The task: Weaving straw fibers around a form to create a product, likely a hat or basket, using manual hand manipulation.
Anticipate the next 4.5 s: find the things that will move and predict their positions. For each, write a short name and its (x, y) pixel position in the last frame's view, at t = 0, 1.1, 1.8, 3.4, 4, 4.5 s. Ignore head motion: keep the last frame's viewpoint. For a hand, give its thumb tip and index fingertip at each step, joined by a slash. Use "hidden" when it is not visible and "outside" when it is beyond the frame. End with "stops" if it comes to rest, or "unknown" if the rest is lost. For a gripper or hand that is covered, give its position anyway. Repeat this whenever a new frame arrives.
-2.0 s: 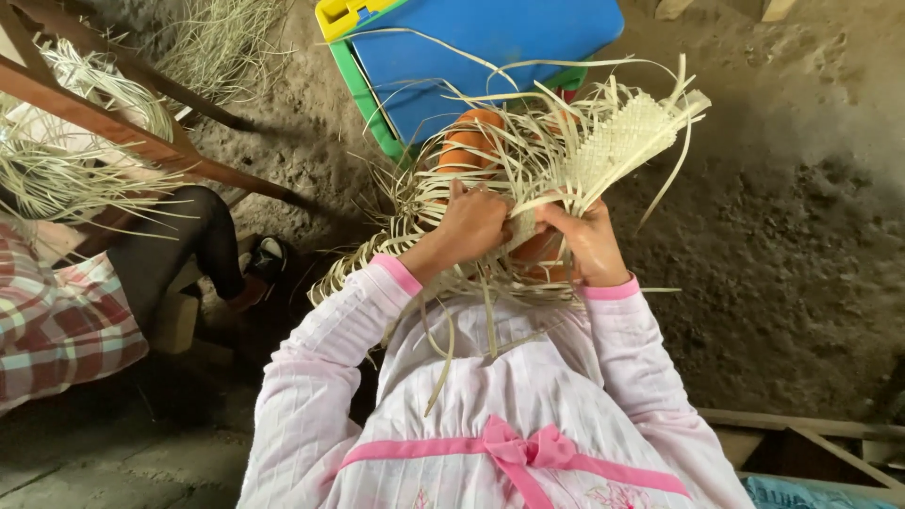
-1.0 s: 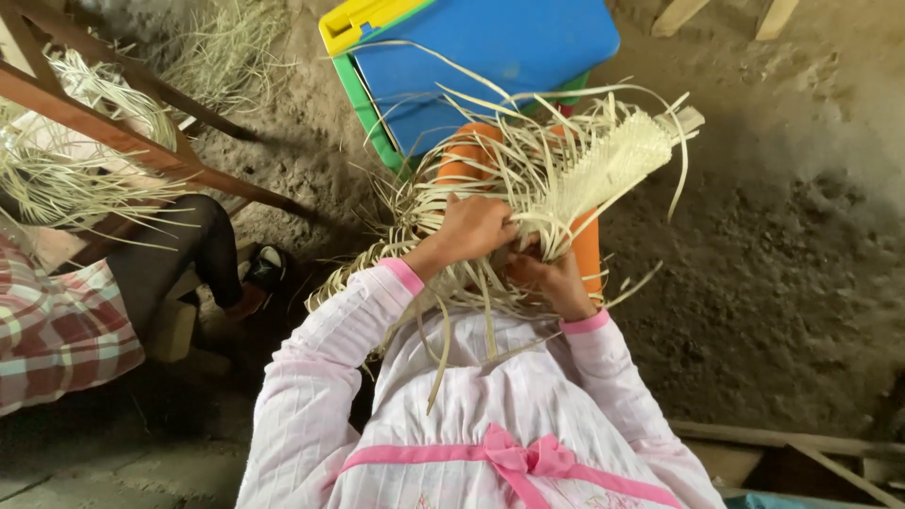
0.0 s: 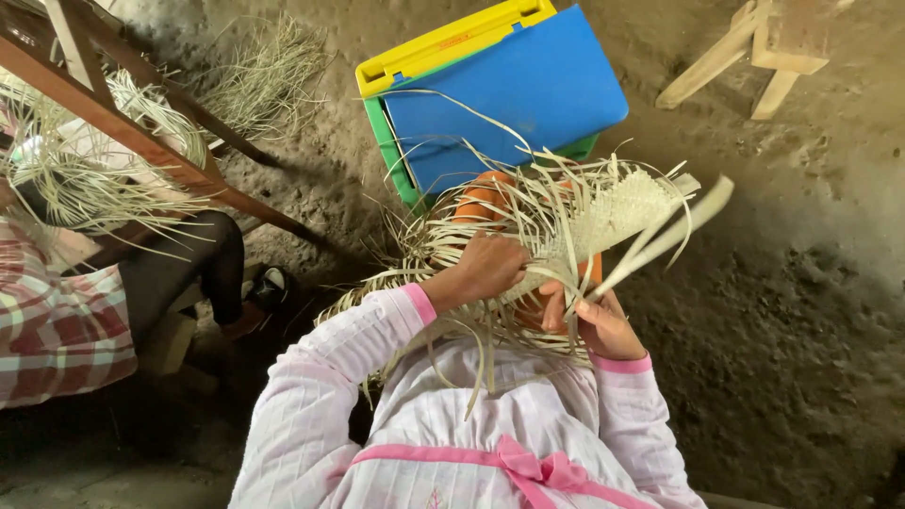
partly woven straw piece with loose strands: (529, 257) (507, 270) (518, 257) (523, 262) (509, 258) (518, 252)
left hand: (519, 273)/(512, 269) (465, 51)/(462, 50) (570, 262)/(580, 213) (494, 243)/(483, 251) (475, 238)/(471, 253) (491, 263)/(497, 269)
right hand: (578, 303)/(545, 285) (839, 478)/(812, 397) (700, 319)/(678, 316) outside (771, 297)/(785, 280) (520, 269)/(515, 270)

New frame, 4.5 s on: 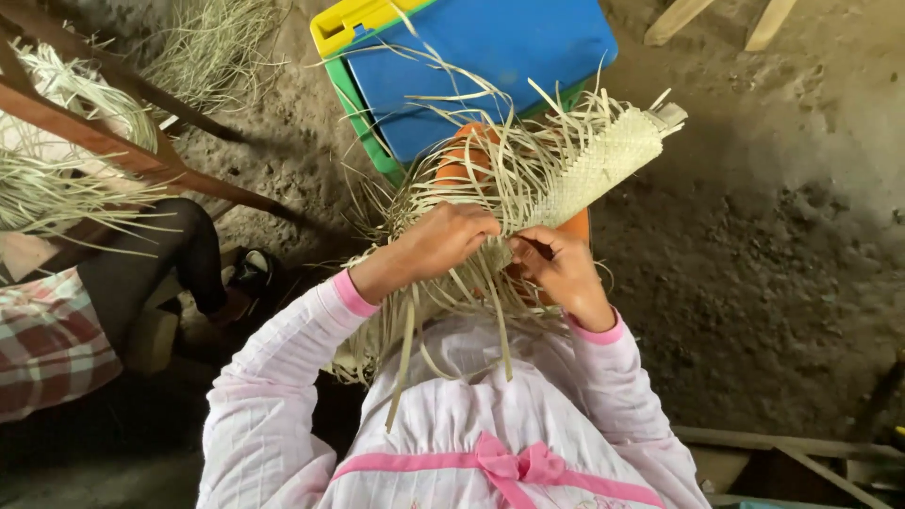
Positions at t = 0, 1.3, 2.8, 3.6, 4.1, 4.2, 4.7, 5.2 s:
left hand: (481, 237)/(488, 244) (503, 231)/(513, 228) (489, 229)/(503, 222) (509, 221)/(504, 218) (505, 222)/(507, 213) (505, 232)/(507, 218) (502, 233)/(494, 244) (508, 232)/(501, 224)
right hand: (513, 243)/(508, 245) (509, 265)/(513, 238) (533, 241)/(527, 232) (529, 246)/(531, 235) (503, 259)/(515, 245) (502, 273)/(519, 260) (530, 245)/(542, 237) (530, 254)/(531, 242)

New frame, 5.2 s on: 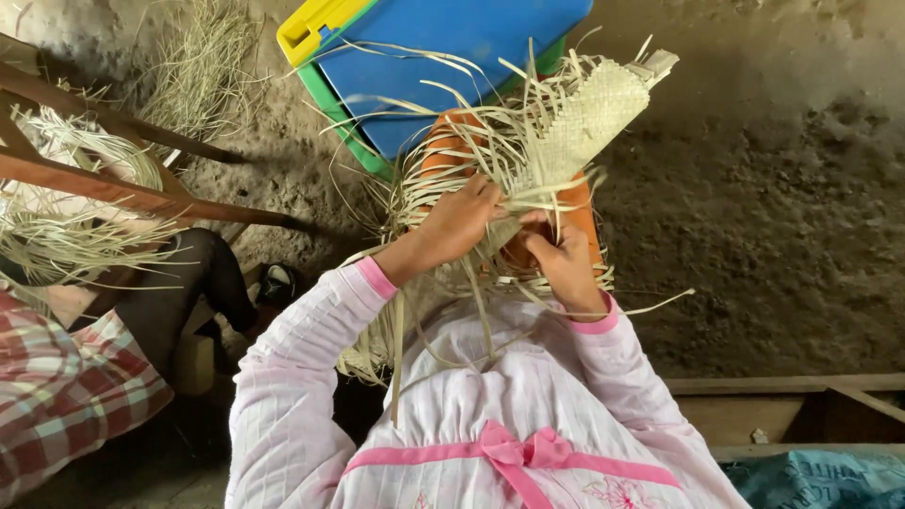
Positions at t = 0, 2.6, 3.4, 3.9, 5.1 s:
partly woven straw piece with loose strands: (512, 202) (484, 214) (477, 218) stops
left hand: (500, 215)/(492, 207) outside (460, 207)/(454, 213) (447, 216)/(446, 223) (453, 216)/(455, 230)
right hand: (522, 235)/(521, 224) (698, 261)/(737, 264) (484, 200)/(484, 193) (451, 206)/(453, 195) (468, 233)/(466, 241)

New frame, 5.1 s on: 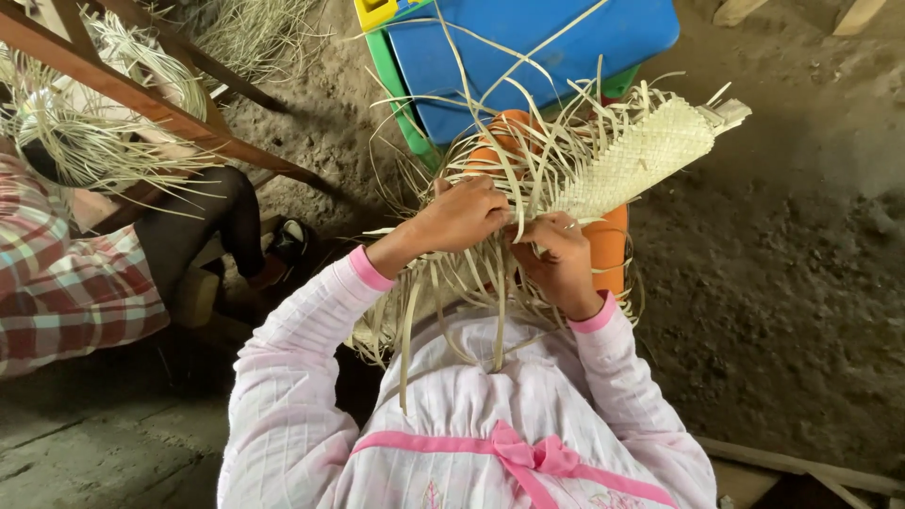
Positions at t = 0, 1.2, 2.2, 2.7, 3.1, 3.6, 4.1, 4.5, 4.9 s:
partly woven straw piece with loose strands: (526, 219) (531, 225) (539, 216) (541, 211) (542, 209) (538, 214) (541, 212) stops
left hand: (502, 214)/(499, 229) (502, 230)/(494, 232) (514, 217)/(505, 222) (514, 213)/(494, 224) (515, 223)/(502, 234) (515, 220)/(498, 226) (520, 205)/(500, 221) (522, 218)/(505, 230) (530, 212)/(504, 230)
right hand: (514, 235)/(511, 242) (594, 178)/(595, 176) (516, 253)/(524, 246) (526, 241)/(531, 236) (543, 210)/(540, 216) (536, 218)/(536, 208) (526, 254)/(528, 245) (521, 271)/(529, 235) (530, 231)/(532, 244)

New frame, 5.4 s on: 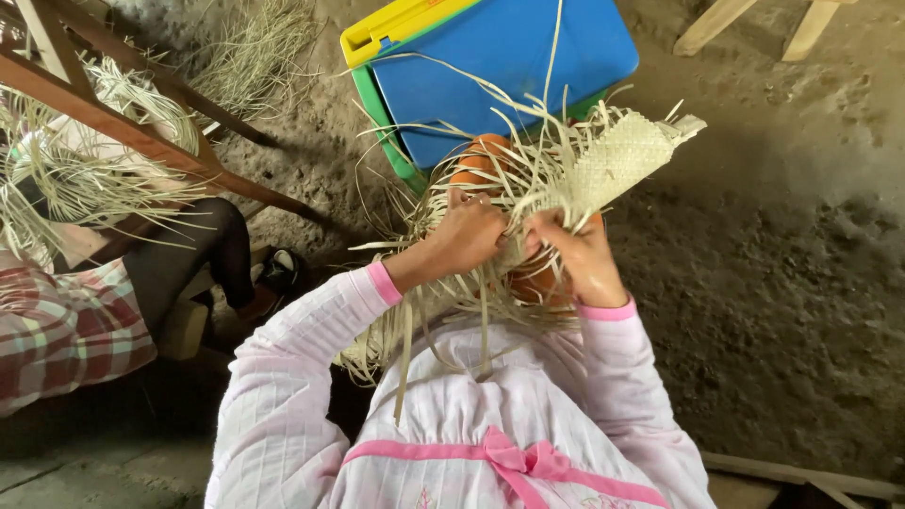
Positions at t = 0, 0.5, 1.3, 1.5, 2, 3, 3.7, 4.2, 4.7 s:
left hand: (498, 240)/(483, 246) (498, 238)/(483, 244) (513, 234)/(499, 239) (510, 231)/(498, 240) (512, 233)/(497, 242) (519, 19)/(521, 24) (469, 202)/(476, 232) (503, 248)/(491, 254) (487, 212)/(478, 217)
right hand: (530, 218)/(530, 221) (517, 229)/(517, 224) (524, 226)/(535, 219) (522, 244)/(528, 244) (517, 248)/(519, 249) (609, 257)/(662, 230) (677, 238)/(678, 246) (514, 288)/(517, 281) (513, 251)/(507, 242)

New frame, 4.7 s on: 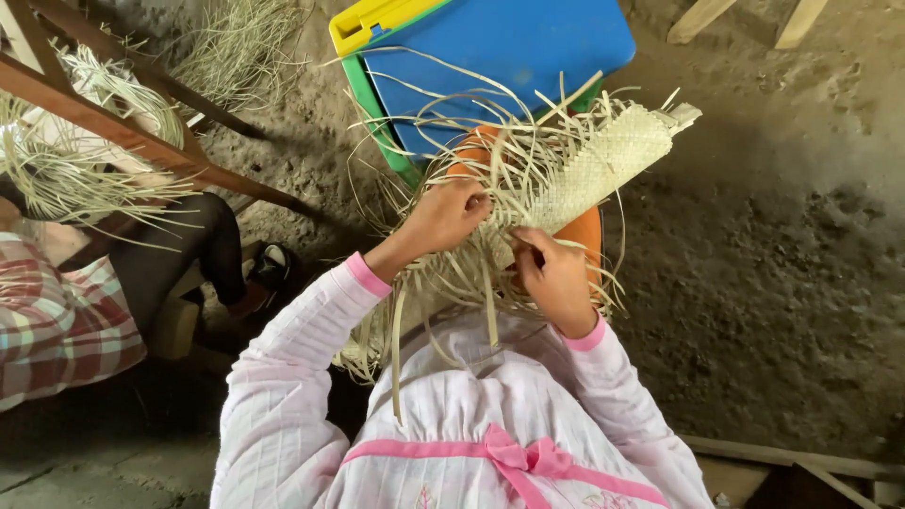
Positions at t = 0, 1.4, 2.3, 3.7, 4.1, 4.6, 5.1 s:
left hand: (485, 204)/(477, 209) (503, 244)/(504, 236) (507, 217)/(515, 213) (515, 234)/(518, 226) (514, 228)/(510, 216) (517, 124)/(523, 132) outside
right hand: (513, 243)/(507, 235) (517, 276)/(521, 271) (526, 249)/(535, 233) (520, 242)/(542, 248) (533, 224)/(532, 215) (546, 265)/(552, 259) (791, 323)/(775, 314)

